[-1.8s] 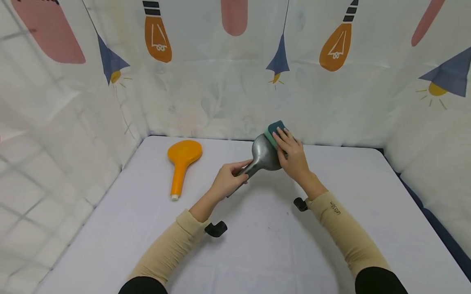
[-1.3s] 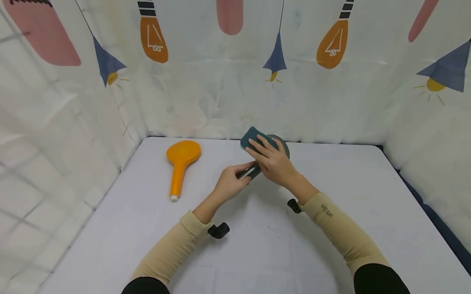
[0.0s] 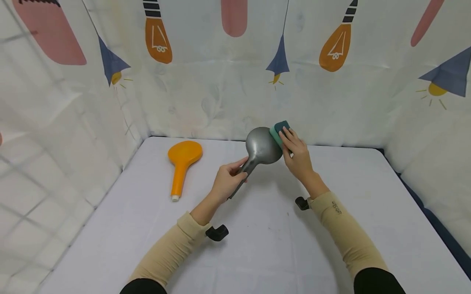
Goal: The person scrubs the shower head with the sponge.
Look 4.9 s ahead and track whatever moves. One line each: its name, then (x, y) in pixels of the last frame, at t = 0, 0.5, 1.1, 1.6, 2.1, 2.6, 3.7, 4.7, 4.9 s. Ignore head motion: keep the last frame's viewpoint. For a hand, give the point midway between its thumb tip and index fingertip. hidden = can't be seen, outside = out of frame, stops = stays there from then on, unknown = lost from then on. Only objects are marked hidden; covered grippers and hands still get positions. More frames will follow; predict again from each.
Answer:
gray shower head: (257, 155) (258, 167) (264, 165) (263, 163) (262, 162) (257, 156) (250, 153) (253, 162) (253, 158)
green sponge: (280, 134) (259, 141) (274, 133) (272, 132) (273, 129) (281, 136) (276, 137) (262, 146) (269, 143)
left hand: (240, 166) (246, 174) (248, 174) (245, 175) (243, 174) (239, 168) (235, 163) (240, 167) (241, 168)
right hand: (274, 139) (250, 155) (262, 146) (259, 144) (265, 136) (278, 138) (268, 146) (253, 158) (260, 155)

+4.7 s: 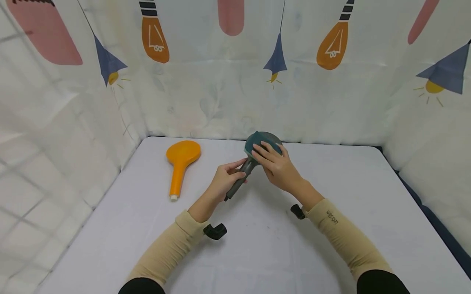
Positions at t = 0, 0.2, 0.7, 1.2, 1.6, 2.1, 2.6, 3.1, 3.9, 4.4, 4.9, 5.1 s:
gray shower head: (251, 161) (251, 157) (248, 150) (244, 148) (244, 149) (251, 156) (253, 158) (254, 160) (253, 163) (252, 158) (246, 155) (252, 153)
green sponge: (261, 145) (267, 142) (285, 136) (284, 137) (281, 137) (272, 137) (269, 138) (268, 137) (257, 140) (273, 139) (261, 148) (271, 143)
left hand: (239, 166) (240, 167) (235, 166) (231, 162) (231, 161) (238, 167) (241, 166) (240, 168) (241, 170) (239, 165) stops
right hand: (251, 157) (259, 154) (279, 143) (279, 143) (274, 143) (264, 143) (256, 147) (256, 149) (246, 152) (263, 148) (253, 160) (262, 153)

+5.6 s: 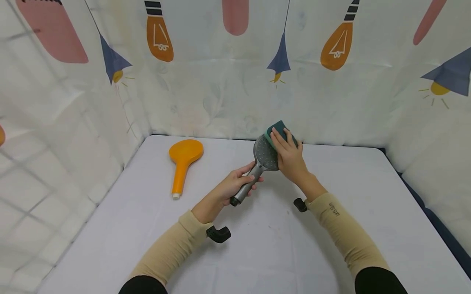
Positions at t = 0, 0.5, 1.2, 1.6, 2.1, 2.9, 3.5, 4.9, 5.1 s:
gray shower head: (261, 163) (254, 167) (257, 157) (263, 163) (263, 164) (260, 159) (250, 150) (251, 151) (255, 152)
green sponge: (278, 135) (261, 151) (280, 149) (283, 135) (278, 134) (281, 135) (264, 151) (280, 150) (274, 149)
left hand: (249, 169) (246, 167) (243, 165) (249, 170) (249, 171) (247, 166) (243, 160) stops
right hand: (268, 142) (253, 165) (273, 162) (274, 141) (266, 143) (270, 144) (256, 164) (271, 164) (267, 161)

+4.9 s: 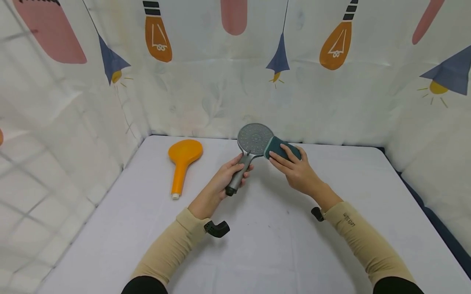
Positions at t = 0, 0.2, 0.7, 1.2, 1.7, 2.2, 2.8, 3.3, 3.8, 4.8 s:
gray shower head: (250, 151) (254, 152) (260, 160) (261, 163) (260, 162) (254, 155) (252, 151) (247, 149) (242, 149) (230, 150)
green sponge: (279, 149) (273, 148) (271, 137) (280, 134) (275, 133) (274, 143) (284, 140) (287, 141) (286, 144) (284, 147)
left hand: (237, 158) (240, 159) (249, 166) (248, 170) (247, 169) (242, 163) (238, 161) (240, 163) (240, 162) (220, 149)
right hand: (270, 164) (267, 160) (260, 148) (267, 143) (262, 145) (266, 154) (275, 149) (279, 150) (279, 152) (277, 156)

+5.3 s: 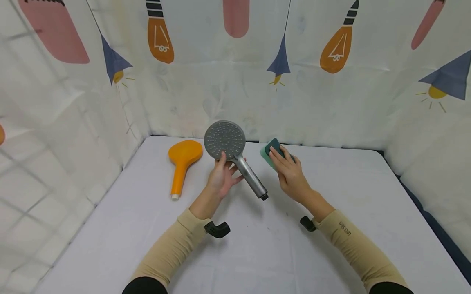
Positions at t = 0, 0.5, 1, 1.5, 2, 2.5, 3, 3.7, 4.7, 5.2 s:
gray shower head: (233, 152) (237, 153) (236, 153) (234, 153) (230, 151) (235, 153) (228, 154) (229, 155) (233, 154) (220, 152)
green sponge: (273, 152) (261, 152) (254, 159) (260, 164) (256, 172) (256, 162) (262, 175) (254, 175) (252, 168) (260, 173)
left hand: (215, 149) (224, 152) (223, 152) (223, 152) (216, 150) (223, 152) (215, 152) (215, 155) (223, 156) (208, 153)
right hand: (268, 161) (258, 156) (248, 169) (251, 178) (249, 188) (246, 179) (255, 190) (248, 190) (240, 185) (251, 189)

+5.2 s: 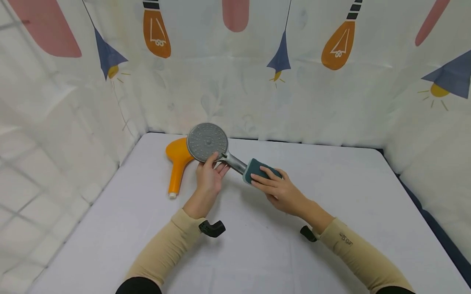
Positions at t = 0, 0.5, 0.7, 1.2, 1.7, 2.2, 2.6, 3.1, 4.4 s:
gray shower head: (219, 150) (231, 155) (229, 156) (223, 153) (230, 155) (222, 152) (230, 153) (224, 152) (231, 153)
green sponge: (259, 172) (248, 162) (249, 163) (260, 171) (250, 160) (260, 171) (252, 162) (256, 178) (258, 178)
left hand: (206, 151) (218, 155) (218, 156) (210, 154) (217, 156) (209, 153) (217, 155) (211, 153) (219, 155)
right hand: (250, 189) (243, 170) (239, 176) (252, 186) (240, 170) (252, 181) (246, 170) (249, 195) (252, 196)

